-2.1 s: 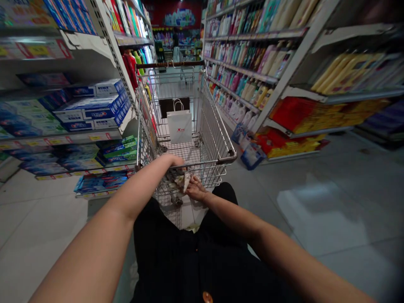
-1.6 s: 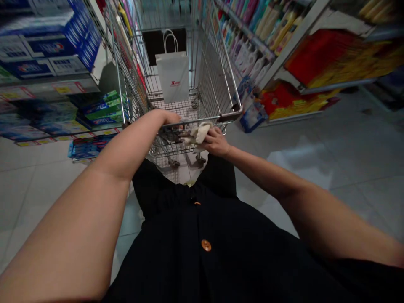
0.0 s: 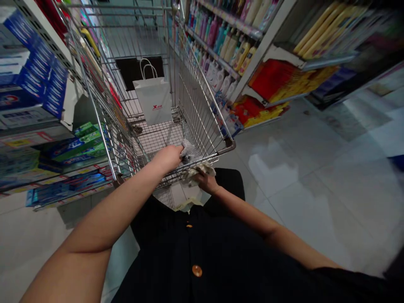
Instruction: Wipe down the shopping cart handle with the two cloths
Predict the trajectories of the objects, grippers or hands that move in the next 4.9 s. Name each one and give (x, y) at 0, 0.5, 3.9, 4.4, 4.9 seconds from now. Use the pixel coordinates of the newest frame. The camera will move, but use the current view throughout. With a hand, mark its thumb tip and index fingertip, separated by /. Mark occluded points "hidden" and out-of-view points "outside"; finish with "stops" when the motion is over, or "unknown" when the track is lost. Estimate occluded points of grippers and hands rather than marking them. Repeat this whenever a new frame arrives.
grey fluffy cloth: (188, 151) (191, 154) hidden hidden (211, 137)
cream patterned cloth: (201, 172) (202, 172) hidden (228, 137) (228, 147)
left hand: (179, 158)/(181, 155) (187, 165)/(189, 161) unknown

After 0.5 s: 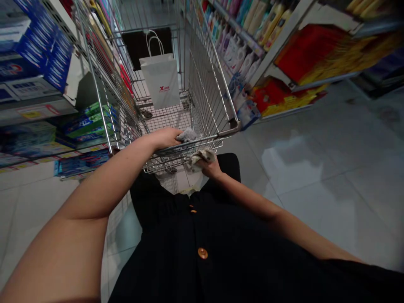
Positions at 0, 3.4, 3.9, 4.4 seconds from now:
grey fluffy cloth: (187, 136) hidden hidden (212, 117)
cream patterned cloth: (202, 157) hidden (232, 119) (232, 131)

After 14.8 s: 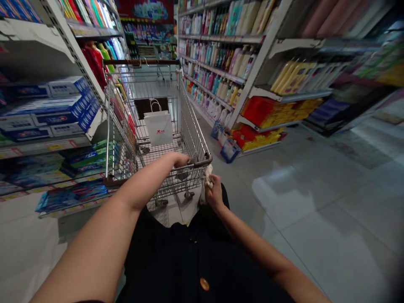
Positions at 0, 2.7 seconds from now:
grey fluffy cloth: (191, 161) (174, 169)
cream patterned cloth: (208, 177) (183, 188)
left hand: (191, 161)/(194, 160) (168, 182)/(172, 180)
right hand: (206, 183)/(208, 175) (178, 195)/(172, 196)

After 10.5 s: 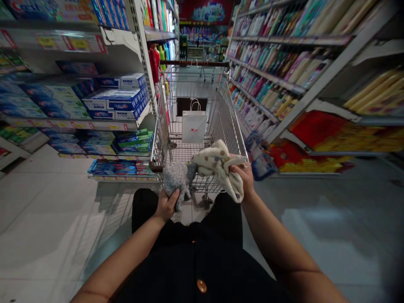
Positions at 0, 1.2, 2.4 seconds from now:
grey fluffy cloth: (177, 179) (193, 194) (198, 164)
cream patterned cloth: (221, 167) (203, 184) (225, 185)
left hand: (178, 191)/(176, 192) (188, 204)/(192, 188) (210, 163)/(200, 167)
right hand: (228, 165)/(224, 160) (200, 201)/(196, 193) (212, 185)/(207, 181)

